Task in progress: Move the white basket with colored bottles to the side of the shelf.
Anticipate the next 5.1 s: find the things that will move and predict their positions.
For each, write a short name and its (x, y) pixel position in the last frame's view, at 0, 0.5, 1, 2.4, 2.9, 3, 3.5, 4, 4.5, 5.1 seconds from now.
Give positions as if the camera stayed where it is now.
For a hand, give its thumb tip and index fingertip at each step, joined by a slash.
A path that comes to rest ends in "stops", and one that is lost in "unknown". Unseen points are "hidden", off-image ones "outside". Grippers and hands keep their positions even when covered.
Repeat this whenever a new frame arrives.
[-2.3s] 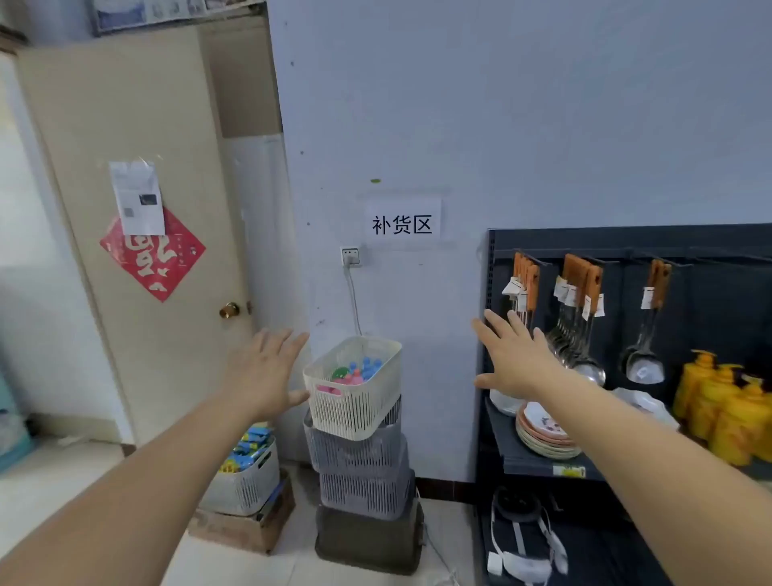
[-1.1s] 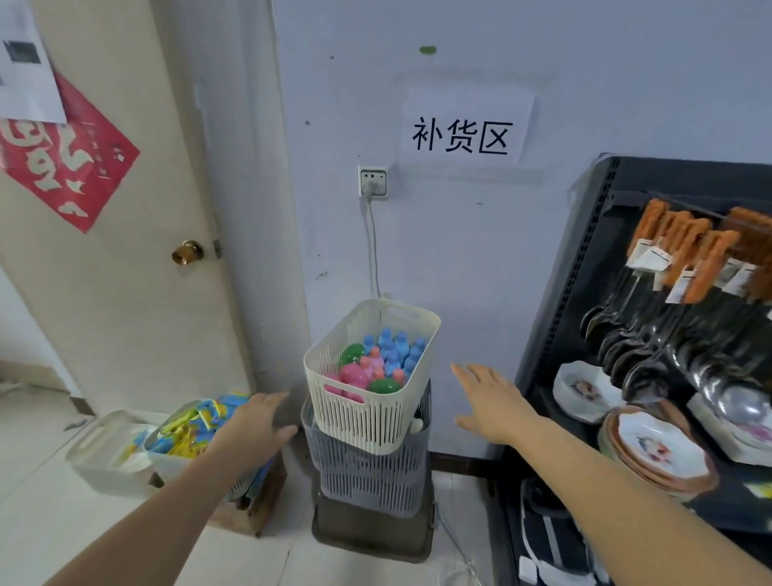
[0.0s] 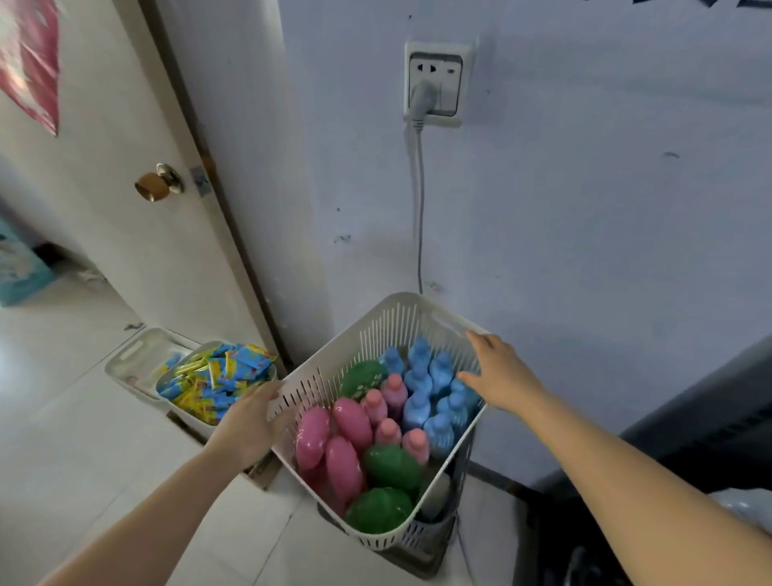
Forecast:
white slotted basket: (379, 420) (386, 424) (397, 420) (282, 564) outside outside hidden hidden hidden hidden
left hand: (294, 408)/(281, 382) (294, 388)/(297, 373) (281, 416)/(271, 402) outside unknown
right hand: (459, 372)/(470, 326) (444, 336)/(457, 302) (434, 321)/(444, 321) (300, 399)/(318, 425) outside outside unknown

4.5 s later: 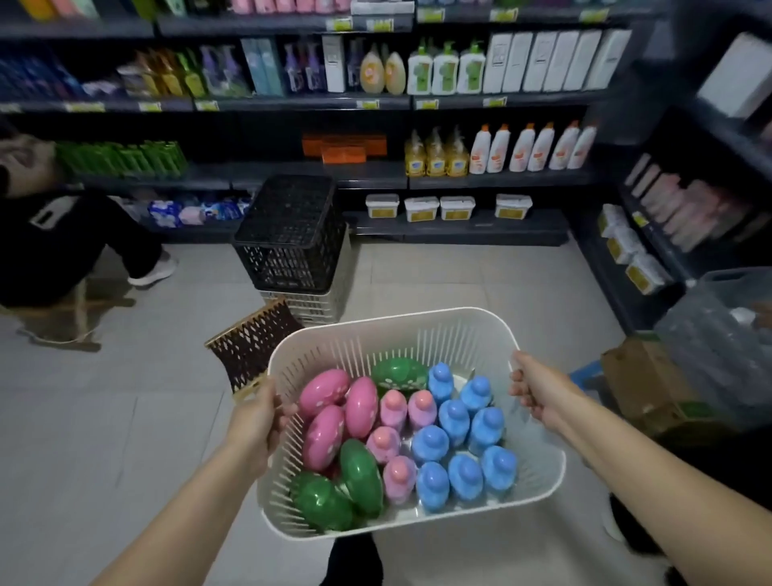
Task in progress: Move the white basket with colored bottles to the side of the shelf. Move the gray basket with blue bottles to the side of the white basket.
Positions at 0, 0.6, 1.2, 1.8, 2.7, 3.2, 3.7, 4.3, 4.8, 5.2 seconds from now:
white slotted basket: (405, 425) (316, 238) (325, 162) (284, 128) (273, 113) (278, 127) (279, 125) (276, 107) (284, 93) (301, 73)
left hand: (272, 377)/(289, 400) (223, 221)/(236, 237) (235, 183)/(254, 194) (214, 153)/(230, 158) (226, 113)/(232, 121) (235, 129)/(240, 139) (228, 142)/(228, 141) (236, 135)/(234, 132) (222, 121)/(213, 115) (236, 175)/(197, 163)
right hand: (514, 353)/(516, 373) (406, 202)/(407, 225) (374, 139)/(376, 152) (325, 112)/(328, 122) (324, 117)/(320, 124) (327, 128)/(321, 132) (327, 130)/(322, 135) (310, 121)/(313, 124) (316, 106)/(312, 106) (275, 115)/(243, 94)

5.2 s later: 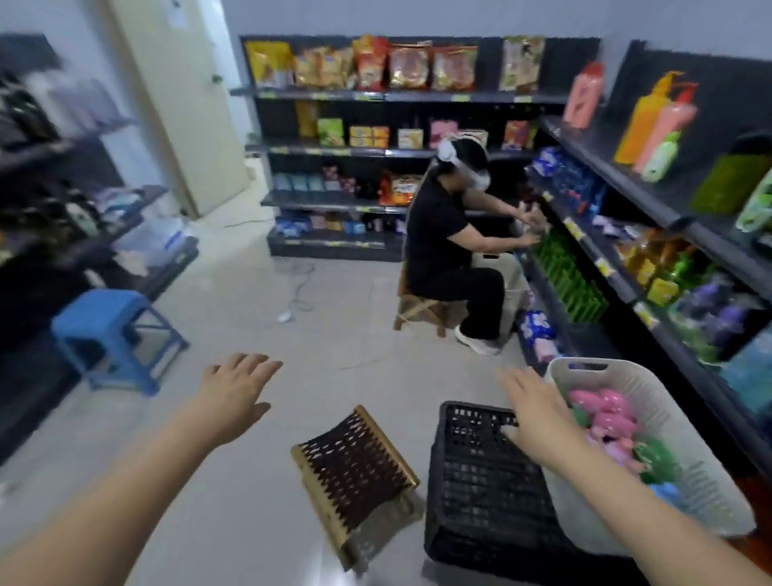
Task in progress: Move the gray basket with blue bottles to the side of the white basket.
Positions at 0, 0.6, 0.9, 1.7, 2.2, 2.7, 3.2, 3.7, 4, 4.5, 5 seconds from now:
left hand: (276, 397)/(282, 351) outside unknown
right hand: (498, 420)/(502, 361) outside outside outside outside outside outside outside outside outside outside

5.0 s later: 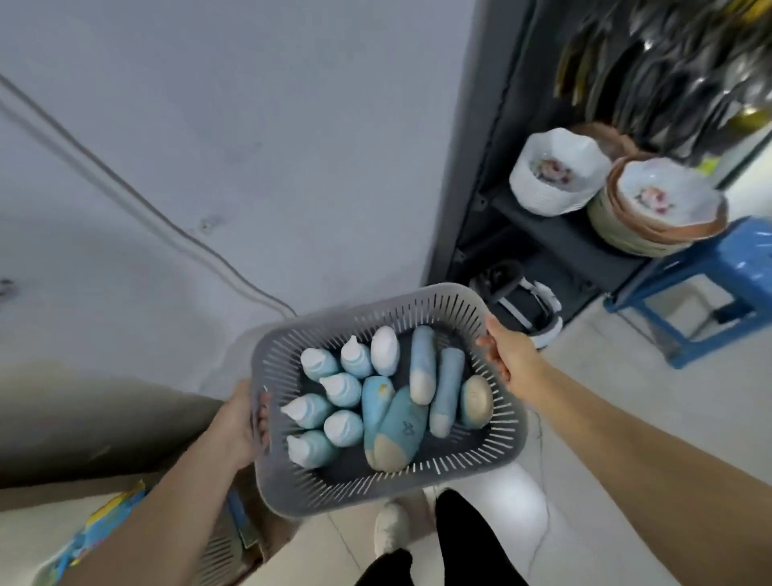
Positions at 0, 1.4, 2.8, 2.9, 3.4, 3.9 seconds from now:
gray slotted basket: (390, 399) outside hidden hidden hidden hidden
left hand: (269, 389)/(261, 399) outside unknown
right hand: (489, 314)/(479, 345) outside unknown

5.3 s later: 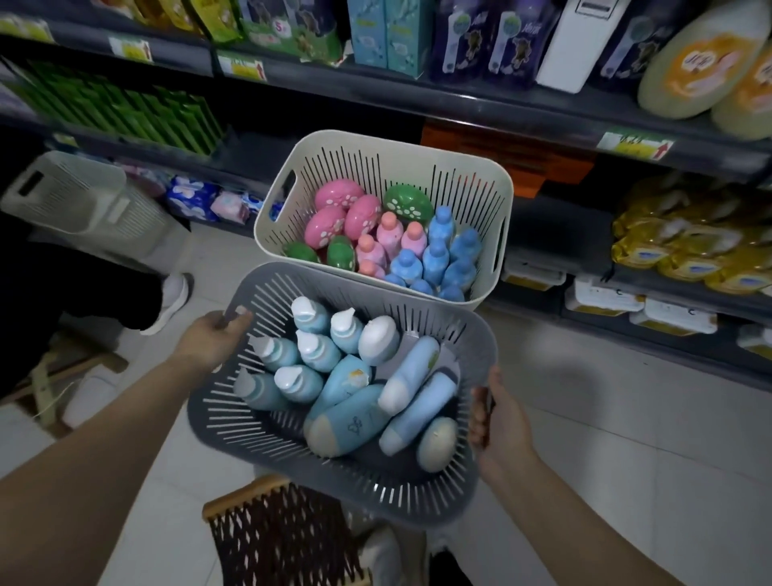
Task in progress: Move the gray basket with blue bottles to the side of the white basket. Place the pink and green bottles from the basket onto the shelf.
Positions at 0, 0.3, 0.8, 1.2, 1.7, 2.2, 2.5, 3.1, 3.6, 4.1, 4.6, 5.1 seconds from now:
pink mushroom-cap bottle: (324, 226) (324, 226) (324, 226) (324, 226) (324, 226) (324, 226) (324, 226) (324, 226) (324, 226) (329, 217) (326, 175) (389, 78)
pink mushroom-cap bottle: (362, 217) (362, 217) (362, 217) (362, 217) (362, 217) (362, 217) (362, 217) (362, 217) (358, 215) (368, 165) (387, 147) (478, 111)
left hand: (250, 309)/(239, 326) (257, 355)/(228, 315) (228, 404)/(235, 348) (297, 351)/(304, 290) (471, 269)/(445, 250) (366, 261)/(345, 238) (316, 232)/(296, 218) (302, 237)/(286, 225) (299, 214)/(298, 222) (339, 222)/(314, 213) (340, 175)/(308, 174) (405, 32)/(360, 81)
right hand: (491, 368)/(475, 397) (486, 381)/(476, 401) (509, 489)/(516, 419) (619, 422)/(625, 345) (689, 237)/(665, 186) (566, 205)/(538, 168) (461, 158)/(441, 134) (360, 208)/(339, 191) (363, 217)/(349, 209) (372, 167)/(365, 147) (387, 141)/(388, 132) (481, 101)/(486, 79)

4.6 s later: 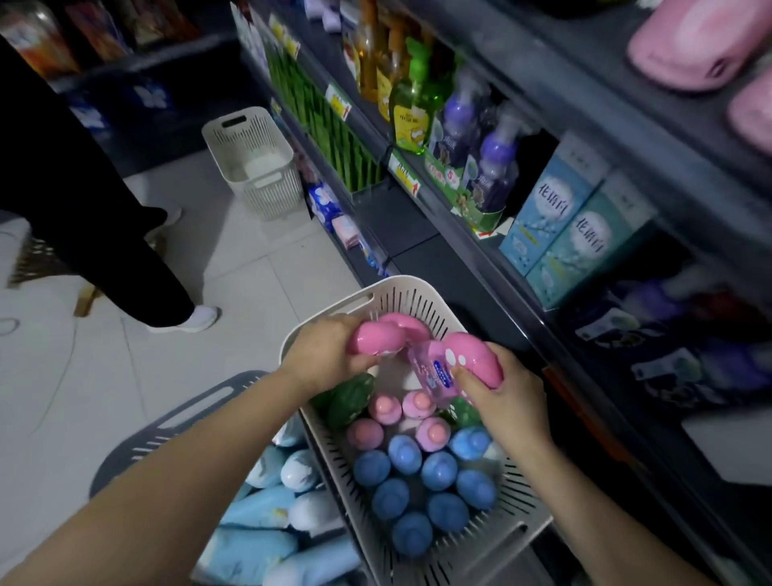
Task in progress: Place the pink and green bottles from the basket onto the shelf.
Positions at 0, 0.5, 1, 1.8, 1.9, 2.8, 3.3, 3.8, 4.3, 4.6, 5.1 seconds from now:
pink mushroom-cap bottle: (379, 348) (439, 413) outside hidden hidden hidden hidden hidden hidden hidden hidden
pink mushroom-cap bottle: (456, 367) (544, 482) outside hidden hidden hidden hidden hidden hidden hidden hidden
left hand: (388, 361)/(372, 323) (486, 404)/(433, 355) unknown
right hand: (456, 368)/(469, 351) (557, 478)/(580, 463) outside unknown

